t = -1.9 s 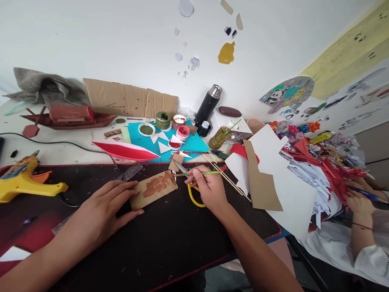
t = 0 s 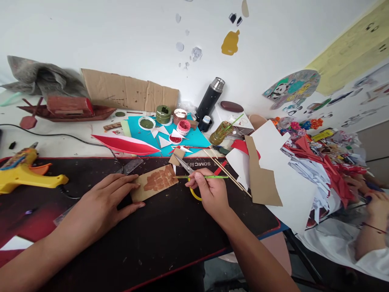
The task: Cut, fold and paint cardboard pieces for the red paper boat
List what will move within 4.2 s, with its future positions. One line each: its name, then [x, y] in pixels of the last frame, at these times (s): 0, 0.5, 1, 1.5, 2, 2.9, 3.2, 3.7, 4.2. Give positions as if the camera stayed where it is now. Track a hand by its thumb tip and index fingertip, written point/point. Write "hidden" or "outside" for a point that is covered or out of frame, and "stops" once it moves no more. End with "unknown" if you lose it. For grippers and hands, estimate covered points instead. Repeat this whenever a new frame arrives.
green paintbrush: [201, 177] [200, 180] [195, 168] [195, 163] [188, 165] [181, 172] [189, 167] [192, 182] [188, 179]
right hand: [197, 171]/[188, 183] [196, 173]/[187, 182] [192, 162]/[184, 173] [191, 156]/[185, 169] [183, 161]/[176, 174] [174, 168]/[168, 177] [183, 162]/[176, 176] [185, 176]/[179, 186] [180, 175]/[173, 183]

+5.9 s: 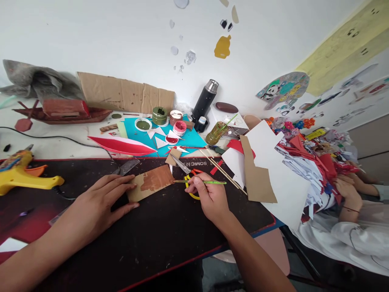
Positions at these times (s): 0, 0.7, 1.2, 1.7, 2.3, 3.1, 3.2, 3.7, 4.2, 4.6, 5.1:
green paintbrush: [199, 182] [191, 186] [190, 185] [180, 184] [181, 194] [199, 183] [197, 183] [199, 182] [199, 180] [191, 168] [178, 168]
right hand: [196, 177]/[188, 190] [186, 182]/[177, 193] [186, 180]/[178, 189] [173, 181]/[166, 189] [175, 190]/[168, 199] [197, 177]/[189, 191] [193, 178]/[185, 192] [195, 177]/[187, 193] [196, 174]/[188, 187] [187, 163]/[179, 175] [171, 165]/[166, 175]

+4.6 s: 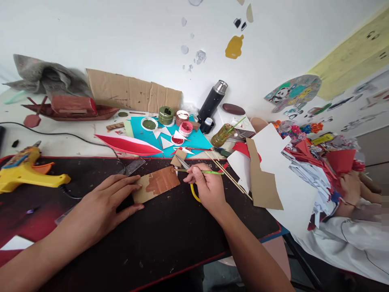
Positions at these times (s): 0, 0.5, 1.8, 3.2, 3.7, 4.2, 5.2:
green paintbrush: [198, 171] [185, 171] [187, 179] [179, 181] [180, 176] [181, 174] [169, 182]
left hand: [143, 206]/[142, 189] [141, 206]/[143, 189] [143, 205]/[142, 188] [143, 203]/[140, 189] [142, 202]/[139, 191] [142, 202]/[139, 192] [143, 201]/[137, 195]
right hand: [194, 167]/[185, 178] [178, 168]/[173, 178] [179, 174]/[172, 183] [171, 177]/[164, 187] [173, 173]/[166, 182] [172, 171]/[166, 180] [162, 179]/[157, 191]

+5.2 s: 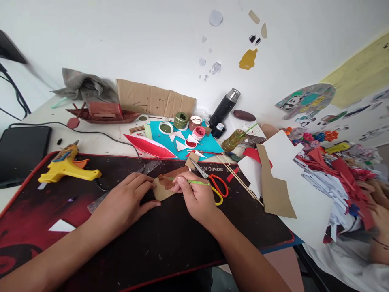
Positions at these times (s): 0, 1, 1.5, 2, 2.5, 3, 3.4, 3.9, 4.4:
green paintbrush: [187, 182] [192, 183] [188, 180] [183, 183] [194, 187] [203, 187] [199, 194] [204, 188] [208, 184]
left hand: [162, 198]/[155, 193] [162, 199]/[155, 193] [162, 199]/[155, 193] [162, 199]/[155, 193] [162, 200]/[154, 192] [168, 203]/[153, 198] [165, 202]/[150, 199] [157, 205]/[150, 211] [145, 211]/[155, 210]
right hand: [181, 178]/[175, 189] [184, 176]/[177, 190] [182, 175]/[175, 185] [179, 178]/[172, 186] [188, 182]/[180, 191] [198, 183]/[190, 191] [195, 189]/[185, 197] [201, 185]/[190, 194] [206, 180]/[196, 190]

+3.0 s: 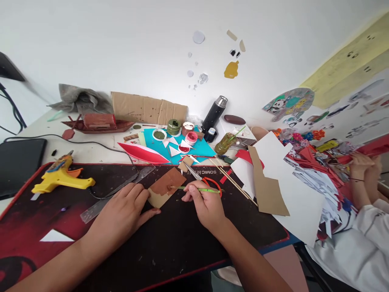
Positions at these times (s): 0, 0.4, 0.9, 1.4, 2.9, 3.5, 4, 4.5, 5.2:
green paintbrush: [194, 189] [190, 196] [195, 190] [199, 186] [201, 192] [200, 188] [196, 182] [194, 179] [192, 182]
left hand: [161, 208]/[147, 204] [158, 206]/[144, 205] [150, 210]/[144, 217] [139, 217]/[150, 216] [149, 210]/[151, 217] stops
right hand: [189, 185]/[182, 194] [185, 190]/[177, 200] [191, 187]/[182, 196] [197, 182]/[188, 193] [199, 187]/[188, 195] [195, 183]/[187, 193] [191, 178]/[184, 188] [190, 177]/[184, 188] [188, 179]/[180, 192]

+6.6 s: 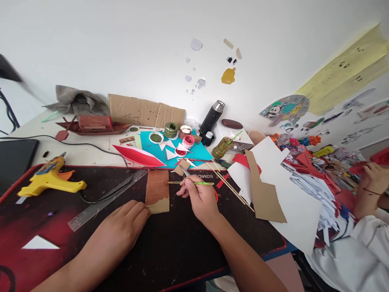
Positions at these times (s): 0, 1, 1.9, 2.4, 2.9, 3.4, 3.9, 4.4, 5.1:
green paintbrush: [190, 183] [189, 184] [181, 176] [175, 173] [179, 170] [177, 182] [176, 180] [179, 196] [184, 199]
left hand: [139, 216]/[146, 222] [141, 217]/[147, 222] [139, 216]/[149, 219] [139, 215]/[147, 222] [141, 214]/[147, 221] [143, 213]/[145, 225] [143, 213]/[145, 224] [146, 211]/[144, 221] [148, 211]/[143, 220]
right hand: [187, 179]/[179, 189] [185, 178]/[178, 189] [176, 171]/[172, 185] [167, 168]/[163, 181] [175, 164]/[170, 176] [171, 177]/[165, 190] [171, 174]/[164, 186] [175, 191]/[168, 205] [182, 195]/[174, 207]

